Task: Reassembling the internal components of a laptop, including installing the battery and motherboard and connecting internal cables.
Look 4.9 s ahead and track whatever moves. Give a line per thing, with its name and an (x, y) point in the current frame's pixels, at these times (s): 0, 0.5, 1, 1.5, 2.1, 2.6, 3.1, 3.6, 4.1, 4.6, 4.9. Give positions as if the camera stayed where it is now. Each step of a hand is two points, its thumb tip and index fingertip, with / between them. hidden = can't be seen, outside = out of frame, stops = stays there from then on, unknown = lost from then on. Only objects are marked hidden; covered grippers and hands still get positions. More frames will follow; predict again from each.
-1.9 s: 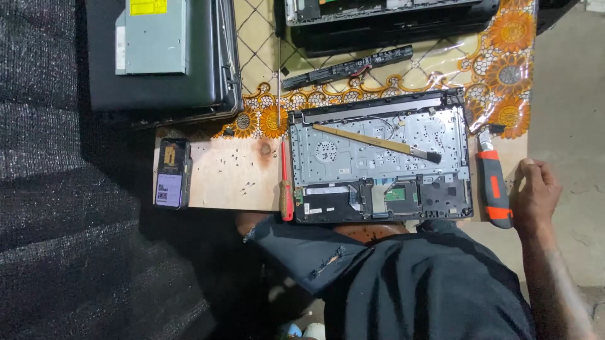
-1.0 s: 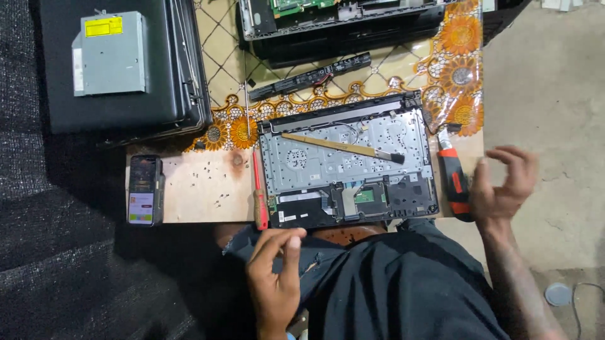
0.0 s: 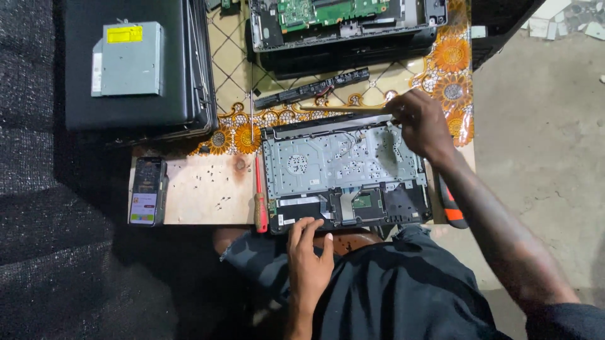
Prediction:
wooden-handled brush: (359, 109) (370, 92) (378, 85) (375, 79) stops
long black laptop battery: (312, 89) (312, 89) (312, 89) (306, 90) (307, 92) (335, 94) (340, 105) (335, 112) (327, 120) stops
left hand: (327, 236)/(324, 222) (323, 239)/(320, 227) (327, 233)/(324, 222) (321, 234)/(317, 222) (195, 214)/(184, 203) (195, 210)/(161, 199) (194, 207)/(156, 200) stops
right hand: (401, 113)/(389, 109) (405, 93)/(391, 89) (404, 93)/(403, 85) (345, 95)/(333, 72) (347, 89)/(339, 82) (391, 103)/(380, 92) (399, 112)/(385, 101) (388, 118)/(376, 106) (378, 118)/(366, 112) stops

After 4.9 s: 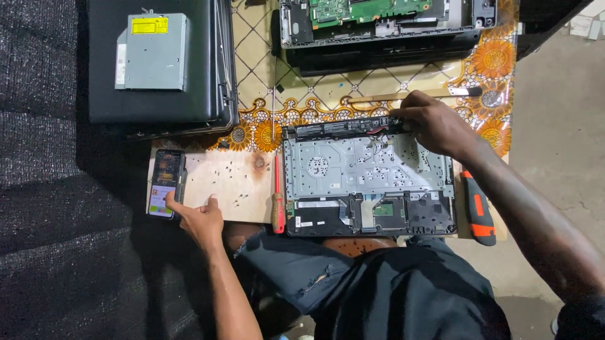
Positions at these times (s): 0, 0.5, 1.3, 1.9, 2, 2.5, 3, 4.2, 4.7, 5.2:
long black laptop battery: (352, 127) (352, 127) (351, 127) (369, 126) (370, 125) (370, 127) (354, 127) (361, 126) stops
left hand: (212, 200)/(174, 191) (211, 199)/(168, 184) (228, 194)/(211, 183) (327, 141)/(326, 114) (329, 140)/(328, 115) (314, 134)/(317, 122) (300, 138)/(304, 122) stops
right hand: (406, 124)/(393, 115) (406, 126)/(394, 118) (413, 124)/(402, 115) (431, 126)/(423, 115) (430, 126)/(424, 116) (429, 125)/(424, 114) (413, 127)/(409, 117) (375, 153)/(375, 157) (361, 162)/(361, 163) (369, 143)/(367, 143)

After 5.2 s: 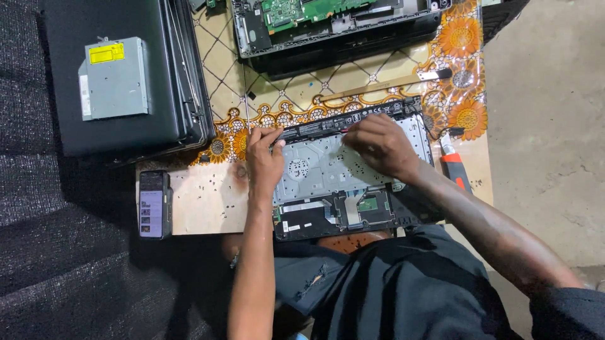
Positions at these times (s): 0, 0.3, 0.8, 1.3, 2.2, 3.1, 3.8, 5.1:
green motherboard: (314, 10) (314, 10) (314, 10) (314, 10) (314, 10) (314, 10) (314, 10) outside
left hand: (281, 142)/(282, 130) (279, 146)/(282, 127) (274, 149)/(274, 133) (275, 138)/(277, 129) (284, 140)/(280, 130) (286, 140)/(275, 133) (279, 139)/(275, 135) (272, 142)/(272, 139)
right hand: (346, 142)/(344, 142) (383, 119)/(376, 115) (401, 118)/(392, 110) (398, 116)/(392, 107) (398, 116)/(392, 108) (401, 121)/(400, 101) (398, 112)/(399, 103) outside

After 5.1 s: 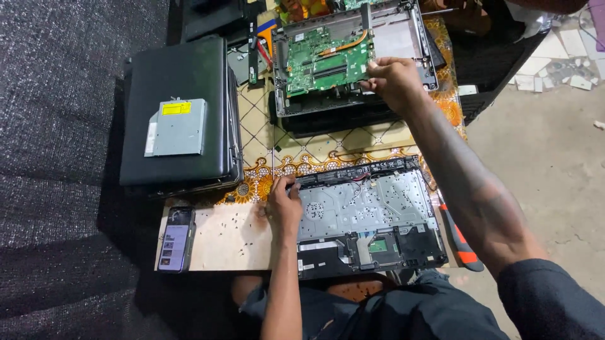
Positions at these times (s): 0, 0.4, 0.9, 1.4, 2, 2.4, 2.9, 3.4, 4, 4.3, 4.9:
green motherboard: (327, 60) (384, 67) (408, 245) (406, 255) (390, 243) (391, 234) stops
left hand: (294, 185)/(294, 183) (297, 184)/(295, 183) (335, 231)/(331, 222) (394, 295)/(360, 247) (378, 281)/(346, 239) (375, 273)/(348, 234) (376, 274)/(352, 236) (378, 272)/(354, 235) (380, 268)/(356, 233) (380, 268)/(354, 231) (375, 269)/(356, 235)
right hand: (371, 71)/(371, 67) (438, 101)/(440, 89) (468, 275)/(465, 263) (463, 290)/(460, 274) (441, 268)/(438, 251) (435, 267)/(445, 236) (432, 274)/(442, 235) (439, 265)/(442, 236) (440, 267)/(445, 236) (444, 263)/(443, 240) (444, 261)/(444, 240)

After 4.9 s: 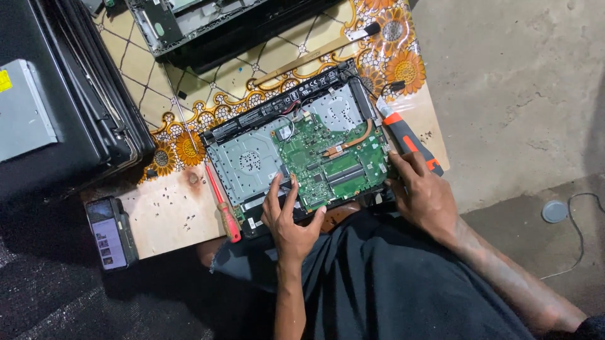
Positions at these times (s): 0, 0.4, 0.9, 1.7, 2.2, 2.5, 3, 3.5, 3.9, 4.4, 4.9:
orange and grey utility knife: (406, 138) (406, 138) (404, 140) (401, 6) (379, 1) (381, 10) stops
left hand: (324, 208)/(296, 179) (321, 206)/(294, 179) (340, 174)/(324, 150) (342, 175)/(329, 150) (342, 174)/(329, 150) (341, 174)/(328, 150) (304, 143)/(298, 135) (289, 131)/(290, 124) stops
right hand: (393, 181)/(392, 157) (388, 183)/(393, 151) (406, 167)/(413, 138) (409, 40)/(411, 22) (382, 30)/(393, 11) (368, 64)/(369, 49) (295, 117)/(296, 102) (298, 116)/(299, 112) (300, 121)/(300, 118) stops

